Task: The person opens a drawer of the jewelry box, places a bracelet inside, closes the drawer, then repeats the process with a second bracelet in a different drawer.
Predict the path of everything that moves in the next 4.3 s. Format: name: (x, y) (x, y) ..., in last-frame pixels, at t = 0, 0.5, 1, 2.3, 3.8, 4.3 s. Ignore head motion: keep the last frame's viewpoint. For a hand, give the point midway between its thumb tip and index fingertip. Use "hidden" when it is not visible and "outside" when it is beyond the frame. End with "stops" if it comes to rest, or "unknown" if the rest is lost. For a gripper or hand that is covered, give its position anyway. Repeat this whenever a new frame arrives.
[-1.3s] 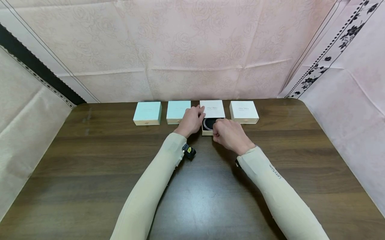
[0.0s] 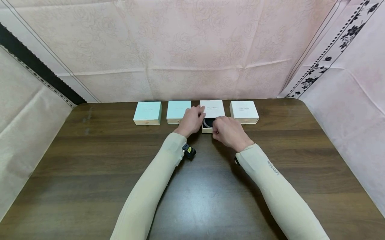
right hand: (217, 136) (218, 135) (217, 134) (215, 131) (214, 126) (214, 125)

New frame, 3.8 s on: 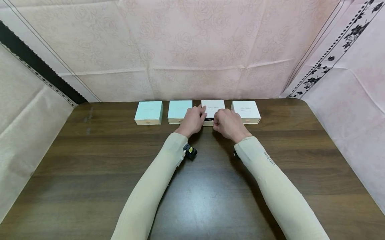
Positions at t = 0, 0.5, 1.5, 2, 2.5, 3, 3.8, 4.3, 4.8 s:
left hand: (206, 114) (205, 113) (206, 112) (205, 111) (206, 111) (205, 109) (204, 113) (210, 104) (227, 104)
right hand: (216, 126) (215, 125) (215, 123) (219, 120) (218, 118) (216, 118) (221, 117) (230, 120) (244, 120)

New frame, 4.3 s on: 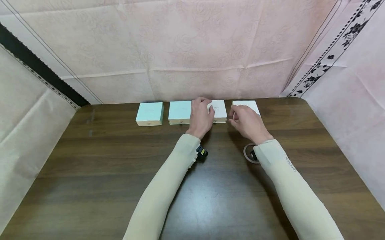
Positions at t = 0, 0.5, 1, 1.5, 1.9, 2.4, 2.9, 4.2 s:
left hand: (210, 104) (227, 104) (237, 108) (238, 112) stops
right hand: (230, 120) (244, 120) (248, 123) stops

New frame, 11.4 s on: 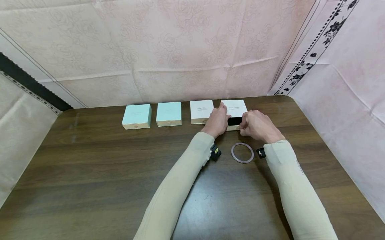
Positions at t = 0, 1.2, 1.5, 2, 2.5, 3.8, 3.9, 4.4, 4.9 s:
right hand: (240, 132) (241, 134) (241, 135) (241, 136) (242, 137) (244, 141) stops

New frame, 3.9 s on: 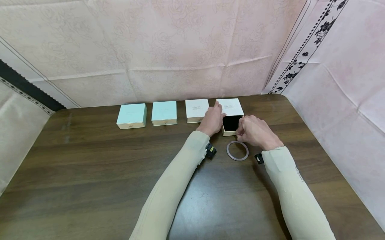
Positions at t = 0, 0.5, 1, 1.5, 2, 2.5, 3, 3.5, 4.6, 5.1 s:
pale lilac bangle bracelet: (238, 151) (238, 151) (238, 151) (238, 151) (238, 151) (238, 151) (237, 151) (237, 152) (239, 147) (240, 142)
right hand: (239, 139) (239, 140) (238, 141) (239, 140) (237, 139) (234, 147) (233, 152) (233, 153) (236, 148) (237, 144)

